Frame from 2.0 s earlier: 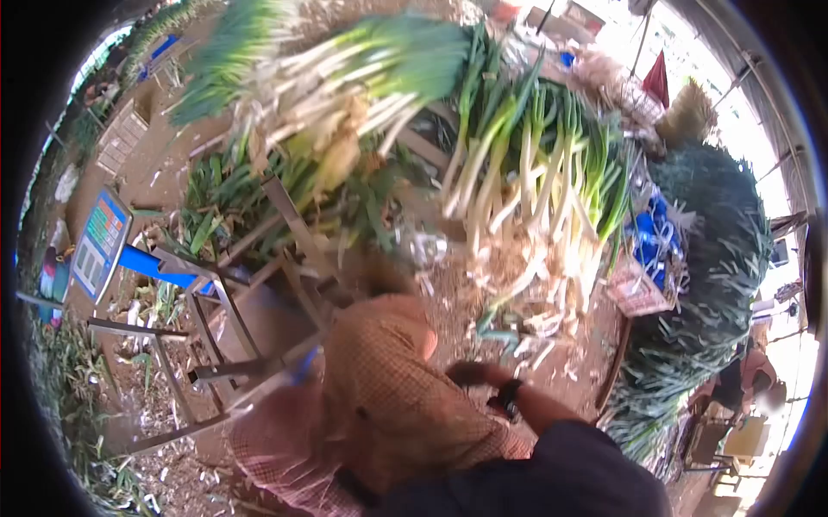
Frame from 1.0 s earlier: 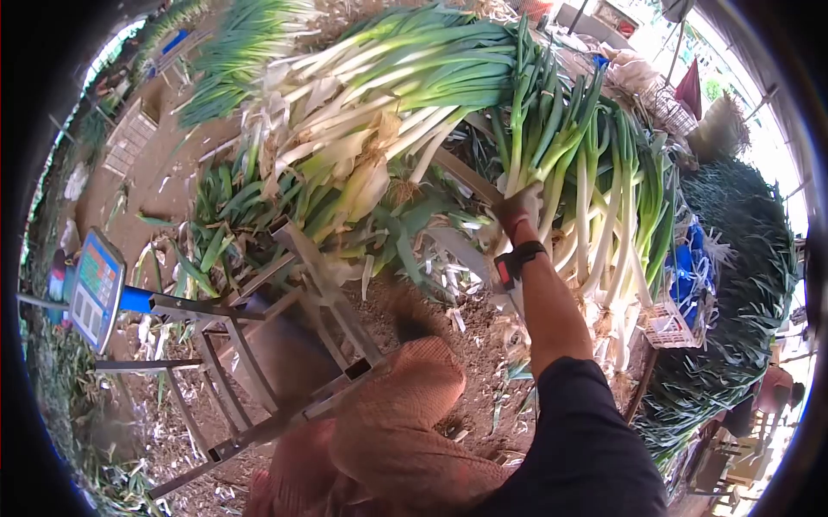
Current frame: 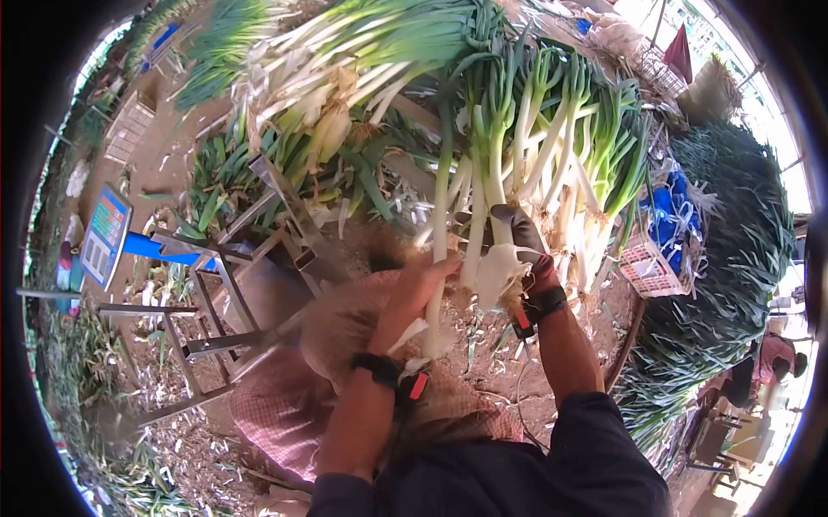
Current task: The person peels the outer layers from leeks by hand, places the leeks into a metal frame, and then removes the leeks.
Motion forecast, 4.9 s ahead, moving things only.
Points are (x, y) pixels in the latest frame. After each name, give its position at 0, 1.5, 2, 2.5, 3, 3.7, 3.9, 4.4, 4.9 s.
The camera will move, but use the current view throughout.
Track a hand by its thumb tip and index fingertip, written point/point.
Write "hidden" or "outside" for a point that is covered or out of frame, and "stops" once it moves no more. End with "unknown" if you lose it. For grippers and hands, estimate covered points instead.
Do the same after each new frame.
small bunch of three leeks: (476, 174) (465, 193) (453, 191) (457, 188) (458, 211) (464, 217) (458, 218) (464, 222) (465, 290)
left hand: (453, 257)/(458, 256) (459, 264)/(470, 270) (449, 275)/(459, 269) (444, 269)/(454, 266) (456, 252)/(462, 253) (487, 273)/(477, 254) (480, 268)/(471, 252) (485, 269)/(478, 260) (391, 242)/(436, 226)
right hand: (498, 208)/(474, 203) (523, 271)/(510, 272) (486, 303)/(487, 316) (471, 253)/(464, 245) (461, 297)/(458, 288) (483, 362)/(485, 358) (512, 416)/(510, 410) (478, 308)/(468, 290) (520, 469)/(524, 380)

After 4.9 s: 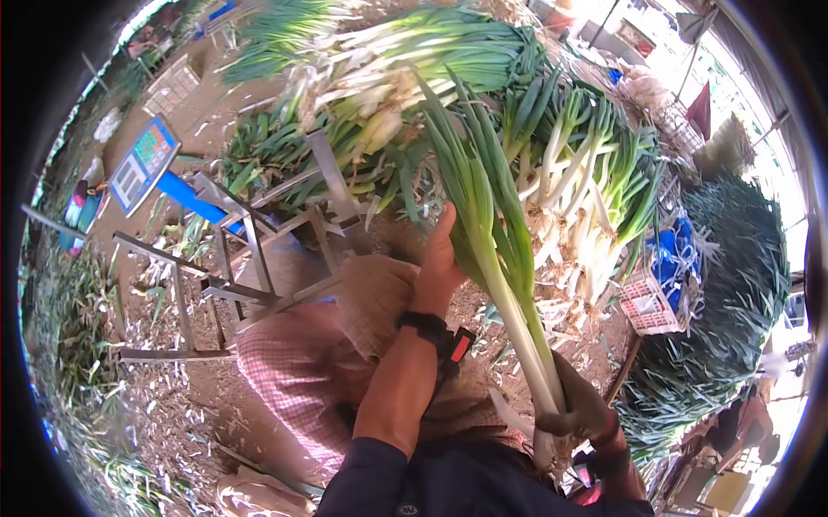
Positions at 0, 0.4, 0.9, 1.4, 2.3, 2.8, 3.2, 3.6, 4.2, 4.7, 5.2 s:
small bunch of three leeks: (498, 258) (345, 246) (214, 274) (257, 275) (263, 292) (288, 347) (301, 338) (295, 344) (244, 327) (202, 310) (235, 271)
left hand: (446, 203)/(483, 200) (224, 228)/(277, 175) (129, 301)/(130, 279) (131, 309)/(137, 283) (135, 348)/(136, 304) (233, 412)/(233, 396) (327, 371)/(293, 321) (312, 371)/(294, 324) unknown
right hand: (539, 422)/(541, 346) (510, 368)/(510, 294) (290, 262)/(262, 213) (327, 259)/(297, 227) (359, 276)/(332, 243) (331, 313)/(307, 300) (378, 330)/(352, 292) (536, 442)/(534, 418) unknown

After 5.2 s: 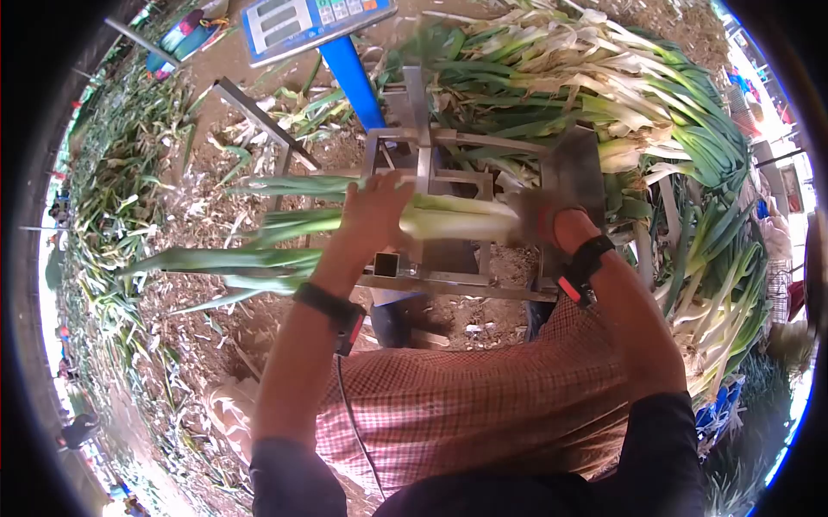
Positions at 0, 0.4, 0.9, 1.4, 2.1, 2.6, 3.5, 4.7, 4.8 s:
small bunch of three leeks: (382, 220) (389, 212) (397, 216) (399, 224) (384, 231) (419, 229) (453, 243) stops
bunch of thick leeks with roots: (705, 284) (705, 284) (705, 284) (705, 284) (705, 284) (705, 284) (705, 284) (715, 297) (714, 298)
left hand: (407, 228)/(413, 181) (371, 220)/(366, 195) (392, 241)/(390, 217) (406, 249)/(402, 235) (408, 242)/(392, 231) (409, 221)/(402, 188) (302, 209)/(299, 195) (326, 241)/(322, 223) (325, 240)/(321, 223)
right hand: (513, 232)/(517, 207) (490, 201)/(495, 180) (469, 230)/(465, 217) (477, 250)/(486, 234) (471, 257)/(471, 232) (473, 229)/(477, 224) (723, 326)/(743, 344) (717, 332)/(740, 346) (715, 331)/(735, 351)

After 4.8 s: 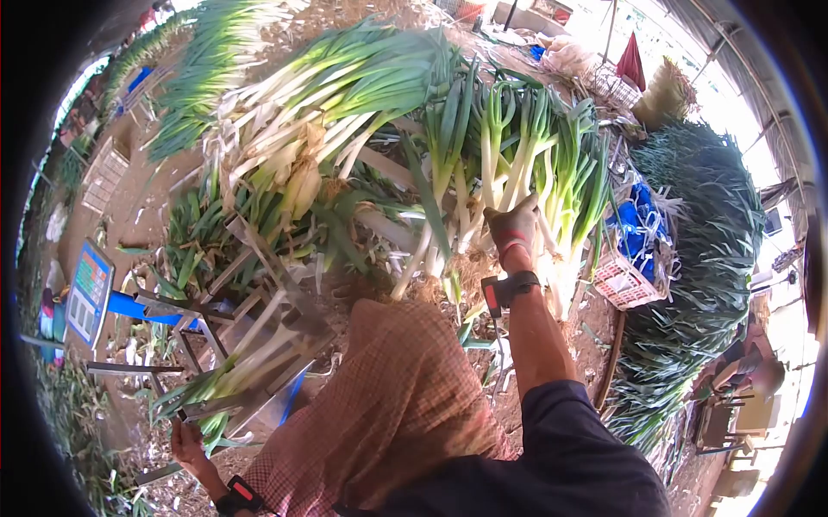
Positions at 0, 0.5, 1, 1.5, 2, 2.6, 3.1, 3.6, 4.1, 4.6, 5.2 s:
bunch of thick leeks with roots: (514, 174) (507, 176) (496, 176) (540, 163) (496, 172) (527, 200) (532, 235) (517, 242) (496, 244) (500, 224) (521, 275)
left hand: (182, 424)/(177, 416) (182, 420)/(180, 411) (183, 419)/(178, 408) (176, 420)/(172, 412) (177, 421)/(174, 412) (290, 294)/(278, 272) (500, 294)/(494, 304) (505, 360)/(500, 352) (518, 374)/(507, 361) (538, 421)/(533, 419) (520, 340)/(533, 331)
right hand: (490, 212)/(540, 195) (476, 210)/(485, 214) (461, 212)/(463, 218) (539, 205)/(532, 203) (495, 211)/(482, 207) (553, 259)/(534, 253) (557, 312)/(535, 311) (526, 342)/(512, 335) (505, 331)/(489, 328) (521, 301)/(503, 297) (552, 414)/(532, 413)

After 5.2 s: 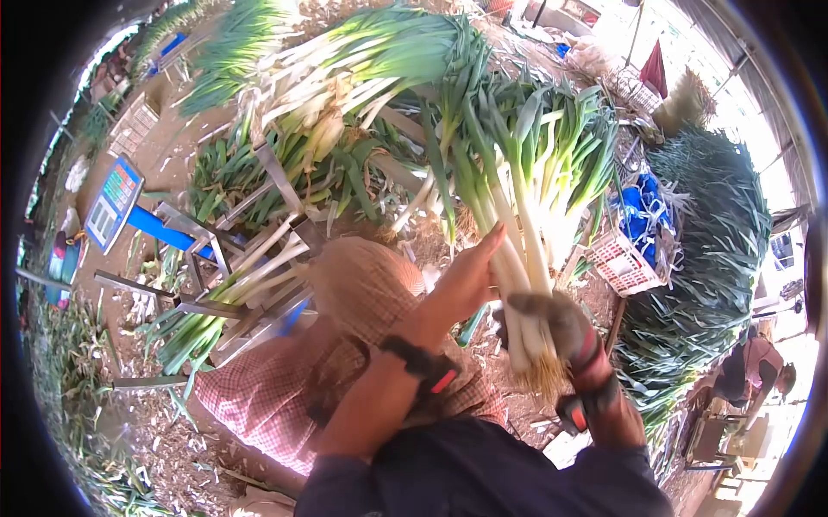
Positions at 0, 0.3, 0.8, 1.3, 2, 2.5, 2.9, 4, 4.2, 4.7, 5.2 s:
bunch of thick leeks with roots: (517, 226) (524, 247) (187, 140) (193, 290) (213, 285) (215, 284) (221, 277) (236, 284) (228, 290) stops
small bunch of long leeks: (449, 142) (449, 142) (449, 142) (449, 142) (449, 142) (449, 142) (449, 142) (449, 142) (449, 142) (449, 142) (476, 141)
loose dark green leek leaf: hidden hidden hidden (242, 295) (240, 318) (94, 286) hidden hidden hidden hidden hidden
long loose green leek leaf: (439, 174) (439, 174) (439, 174) (439, 174) (439, 174) (439, 174) (439, 174) (439, 174) (438, 143) (402, 230) (408, 234)
left hand: (494, 229)/(512, 238) (452, 199)/(515, 200) (57, 262)/(91, 177) (183, 332)/(184, 329) (210, 306)/(196, 286) (213, 308)/(200, 288) (211, 301)/(198, 282) (194, 299)/(186, 289) (172, 346)/(166, 338) (176, 380)/(171, 375) (190, 357)/(189, 355)
right hand: (522, 296)/(504, 304) (571, 411)/(551, 395) (400, 315)/(362, 254) (235, 217)/(228, 215) (230, 280)/(229, 280) (109, 249)/(115, 250) (223, 237)/(239, 228) (273, 161)/(282, 163) (424, 169)/(437, 176) (425, 228)/(433, 230) (461, 162)/(479, 165)

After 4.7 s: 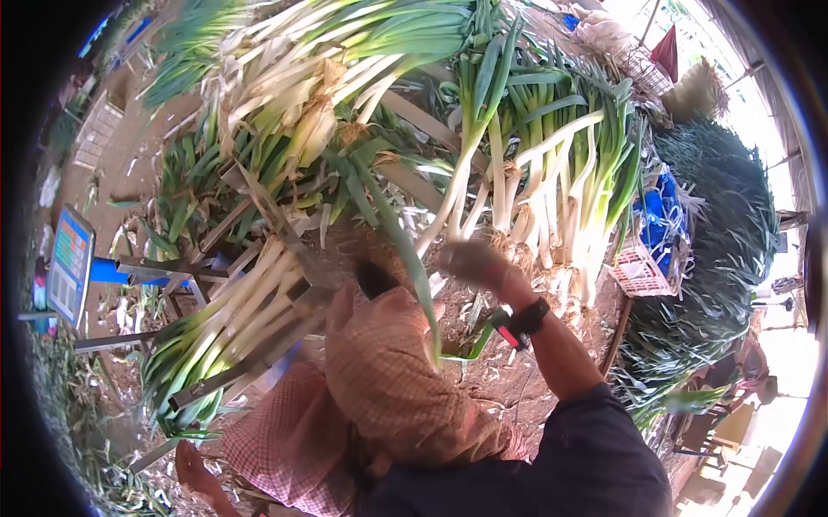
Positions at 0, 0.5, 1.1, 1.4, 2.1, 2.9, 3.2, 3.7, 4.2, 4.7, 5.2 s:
small bunch of long leeks: (476, 142) (497, 147) (497, 154) (493, 219) (481, 275) (99, 431) (121, 371) (176, 312) (193, 310) stops
long loose green leek leaf: (409, 258) (421, 270) (434, 283) stops
left hand: (187, 448)/(181, 441) (198, 433)/(196, 427) (182, 418)/(176, 406) (411, 308)/(402, 291) (500, 316)/(495, 314) (95, 473)/(79, 446) (124, 436)/(116, 417) (161, 308)/(152, 299) (182, 309)/(179, 313) (153, 389)/(147, 382) (173, 429)/(168, 421)
right hand: (440, 265)/(448, 261) (482, 178)/(500, 179) (493, 214)/(481, 201) (496, 313)/(482, 303) (484, 382)/(467, 353) (340, 430)/(219, 370) (186, 296)/(153, 274) (232, 249)/(224, 240) (220, 255)/(223, 251) (480, 196)/(518, 192) (502, 179)/(496, 181)

